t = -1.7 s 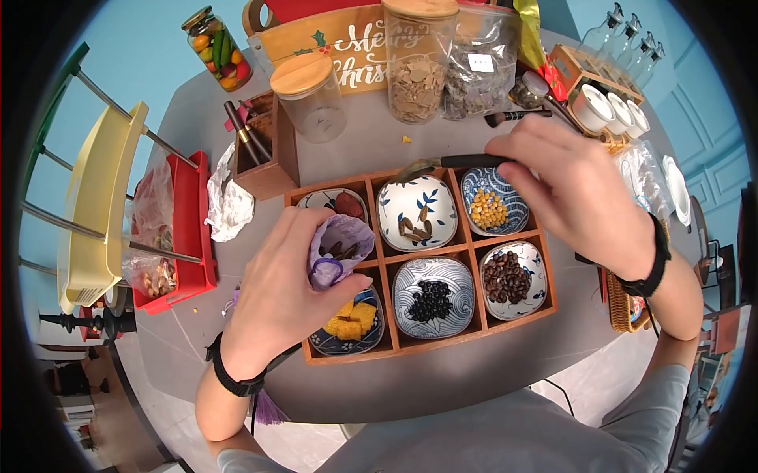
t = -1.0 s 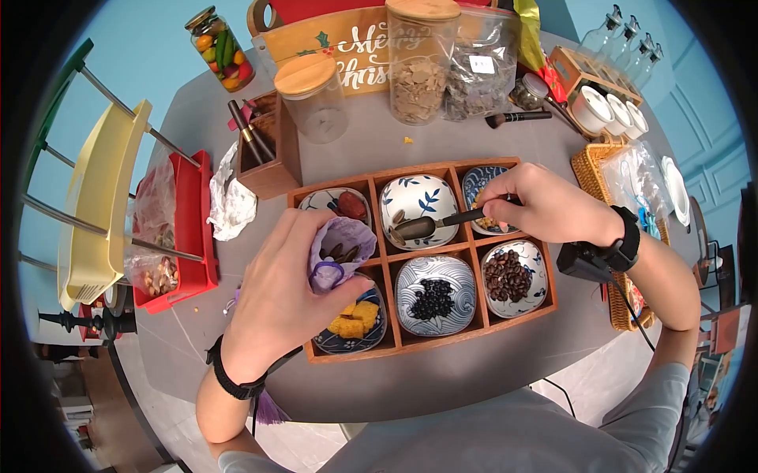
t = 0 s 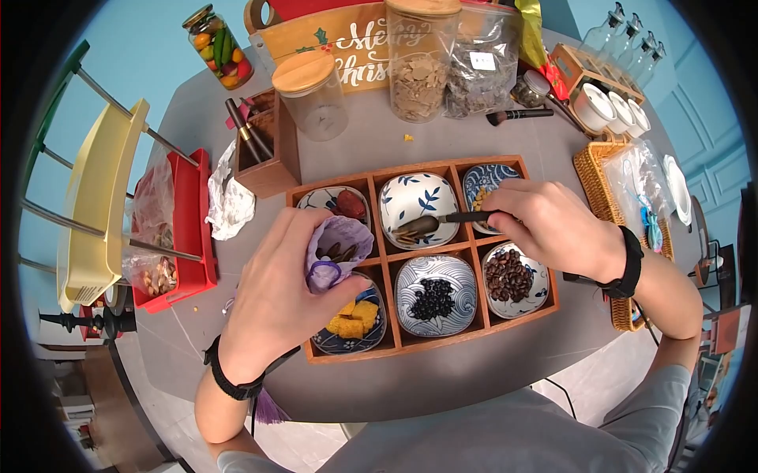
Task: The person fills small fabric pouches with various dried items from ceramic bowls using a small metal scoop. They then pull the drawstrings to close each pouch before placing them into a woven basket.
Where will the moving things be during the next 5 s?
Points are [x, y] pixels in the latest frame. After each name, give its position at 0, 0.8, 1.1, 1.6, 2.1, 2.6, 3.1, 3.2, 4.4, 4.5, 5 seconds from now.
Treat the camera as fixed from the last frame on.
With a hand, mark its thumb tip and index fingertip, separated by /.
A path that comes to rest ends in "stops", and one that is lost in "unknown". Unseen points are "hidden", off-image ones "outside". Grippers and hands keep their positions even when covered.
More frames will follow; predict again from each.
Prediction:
metal scoop with black handle: [445, 219] [436, 206] [435, 200] [413, 214] [546, 143] [562, 203] [565, 216] stops
lavender drawstring pouch: [338, 252] [336, 251] [337, 251] [333, 255] [272, 345] [354, 459] [408, 424] [417, 420] [459, 406] [458, 406] [452, 407]
scoopful of dried brown pods: [406, 234] [397, 211] [394, 205] [358, 235] [286, 324] hidden hidden hidden hidden hidden hidden
right hand: [501, 219]/[498, 212] [488, 198]/[488, 199] [488, 192]/[485, 192] [496, 196]/[481, 185] [613, 212]/[614, 187] [583, 246]/[579, 239] [574, 259]/[570, 253] [576, 262]/[572, 254] [484, 398]/[483, 387] [488, 399]/[489, 390] [498, 398]/[504, 391]

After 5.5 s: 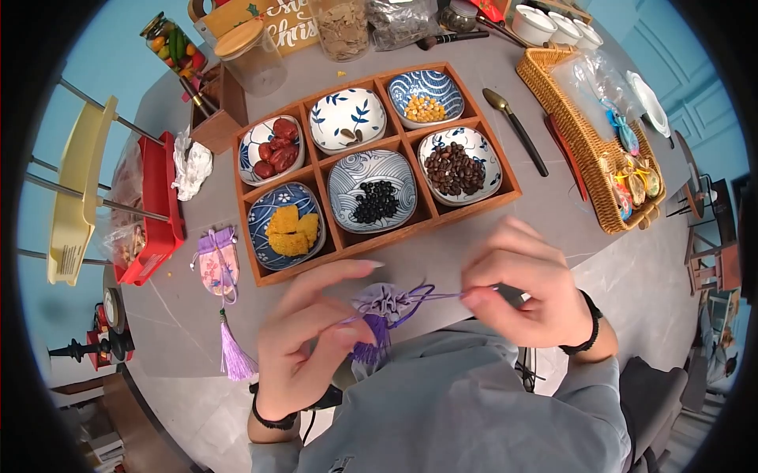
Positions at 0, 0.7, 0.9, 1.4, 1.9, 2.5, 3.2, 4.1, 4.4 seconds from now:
lavender drawstring pouch: [381, 303] [473, 285] [504, 283] [679, 48] [635, 136] [611, 131] stops
pink floral pouch with purple tassel: [218, 263] [218, 263] [218, 263] [218, 263] [218, 263] [218, 263] [218, 263] [224, 269] [239, 307]
left hand: [366, 332]/[369, 330] [447, 318]/[474, 304] [452, 315]/[484, 266] [414, 344]/[434, 325] [378, 346]/[416, 334] [390, 356]/[420, 339] [206, 288]/[198, 269] [210, 268]/[202, 255] [229, 338]/[220, 324]
right hand: [467, 295]/[472, 290] [456, 328]/[455, 263] [489, 308]/[483, 268] [665, 48]/[655, 39] [636, 141]/[626, 134] [613, 133]/[611, 115] [632, 79]/[647, 99] [487, 304]/[524, 293] [400, 341]/[359, 333]

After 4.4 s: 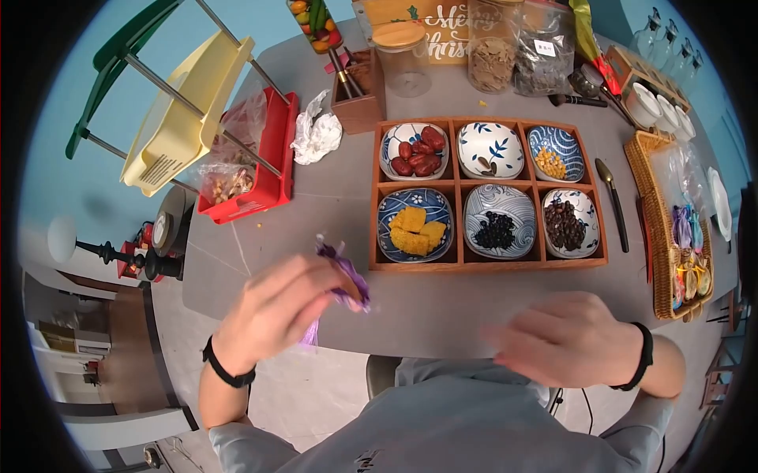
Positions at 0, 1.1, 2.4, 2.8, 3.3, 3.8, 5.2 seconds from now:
metal scoop with black handle: [614, 193] [614, 193] [613, 190] [613, 112] [454, 131] [447, 135] [430, 142]
pink floral pouch with purple tassel: [346, 281] [385, 337] [298, 227] [312, 209] [324, 210] [332, 199] [344, 188]
large dried red date: [432, 138] [432, 138] [432, 138] [432, 138] [432, 138] [427, 147] [403, 149]
left hand: [336, 307]/[339, 292] [417, 391]/[375, 266] [337, 255]/[295, 187] [347, 238]/[310, 178] [354, 237]/[316, 180] [357, 223]/[324, 173] [365, 214]/[338, 165]
right hand: [502, 351]/[479, 335] [435, 354]/[408, 336] [619, 227]/[629, 218] [634, 164]/[636, 156] [501, 161]/[511, 159] [487, 148]/[500, 151] [469, 124]/[482, 151]

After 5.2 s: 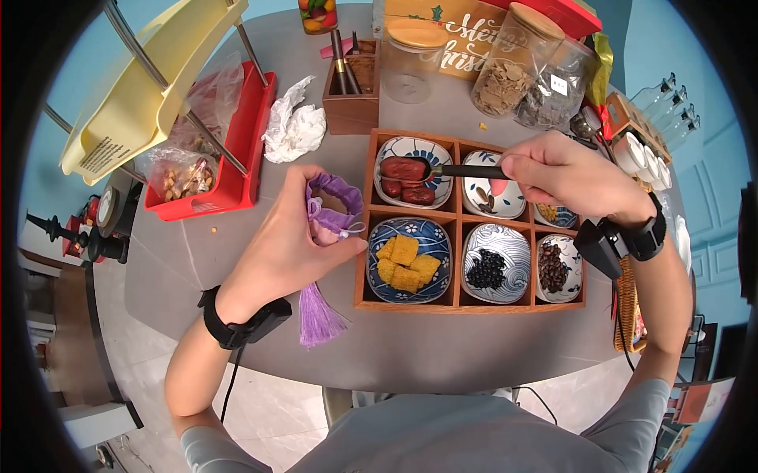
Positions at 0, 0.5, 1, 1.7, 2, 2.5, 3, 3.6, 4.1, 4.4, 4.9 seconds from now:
metal scoop with black handle: [443, 170] [375, 155] [459, 165] [448, 181] [445, 185] [438, 164] [368, 143] [618, 216] [593, 239] stops
pink floral pouch with purple tassel: [333, 208] [334, 208] [322, 209] [323, 214] [328, 210] [335, 207] [320, 209] [293, 338] [363, 389] [396, 398] [452, 385]
dried red date: [418, 195] [418, 195] [418, 195] [414, 192] [407, 189] [389, 170] hidden hidden hidden hidden hidden
left hand: [357, 244]/[329, 178] [358, 243]/[332, 176] [349, 245]/[328, 180] [350, 247]/[335, 200] [353, 243]/[334, 190] [357, 241]/[338, 185] [353, 245]/[330, 188] [349, 372]/[289, 302] [415, 410]/[362, 353] [445, 418]/[401, 364] [486, 408]/[453, 353]
right hand: [503, 167]/[503, 196] [466, 155]/[456, 143] [515, 155]/[513, 153] [493, 162]/[500, 176] [487, 165]/[501, 191] [497, 143]/[502, 173] [478, 130]/[472, 125] [634, 253]/[633, 238] [603, 275]/[610, 275] [597, 280]/[607, 279] [460, 404]/[475, 360]

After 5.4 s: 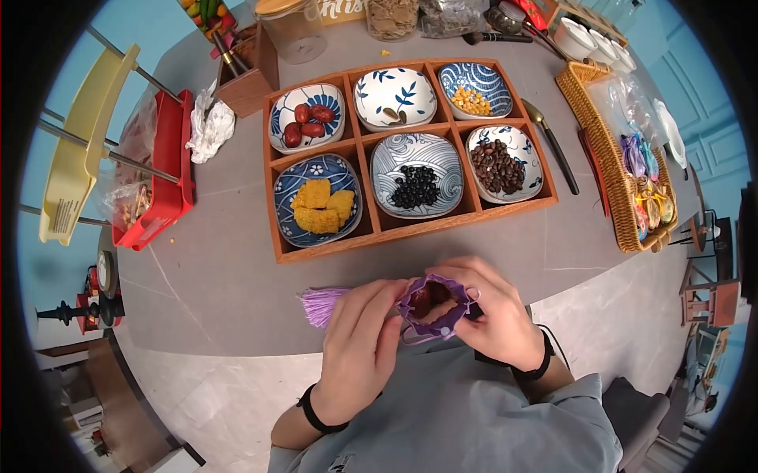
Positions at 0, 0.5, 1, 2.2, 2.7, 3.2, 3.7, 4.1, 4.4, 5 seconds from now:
pink floral pouch with purple tassel: [435, 306] [428, 310] [421, 300] [474, 300] [534, 280] [678, 54] [629, 163] stops
left hand: [392, 320]/[398, 287] [383, 315]/[382, 304] [353, 311]/[351, 305] [447, 302]/[458, 296] [458, 315]/[442, 222] [437, 333]/[427, 280] [436, 324]/[422, 282] [436, 324]/[425, 282] [424, 329]/[423, 283] [430, 331]/[430, 288]
right hand: [439, 312]/[435, 274] [451, 322]/[454, 291] [489, 299]/[497, 292] [465, 354]/[483, 238] [524, 310]/[524, 242] [680, 60]/[668, 50] [627, 154]/[623, 154] [628, 142]/[629, 140] [633, 154]/[634, 150] [644, 150]/[643, 144]

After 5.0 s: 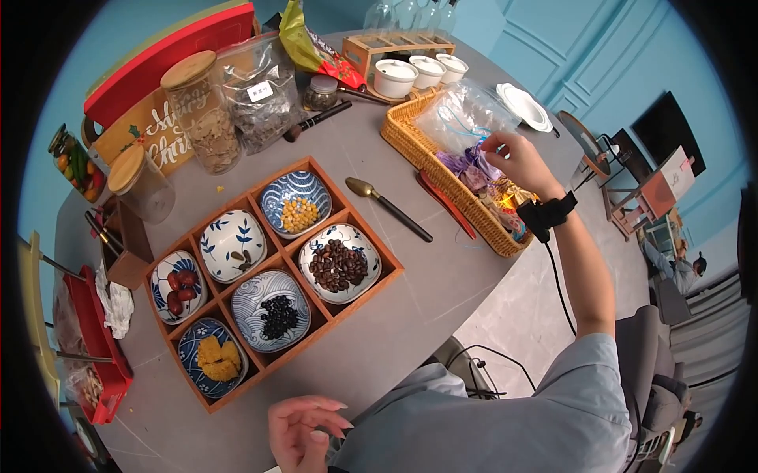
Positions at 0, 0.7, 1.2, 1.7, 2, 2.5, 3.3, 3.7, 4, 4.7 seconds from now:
pink floral pouch with purple tassel: [476, 173] [476, 173] [476, 173] [469, 173] [476, 176] [514, 126] [354, 369] [357, 381] stops
left hand: [322, 433]/[313, 400] [329, 416]/[319, 405] [352, 397]/[336, 383] [352, 391]/[337, 378] [345, 387]/[332, 371] [352, 392]/[342, 375] [350, 390]/[335, 374] [355, 397]/[341, 382] [356, 401]/[341, 389] [339, 405]/[328, 395]
right hand: [488, 155]/[485, 149] [447, 278]/[449, 271] [483, 211]/[477, 203] [470, 174]/[458, 157] [468, 168]/[471, 159] [531, 113]/[536, 113] [366, 383]/[364, 366] [370, 395]/[369, 384] [370, 400]/[369, 389] [390, 371]/[389, 363]

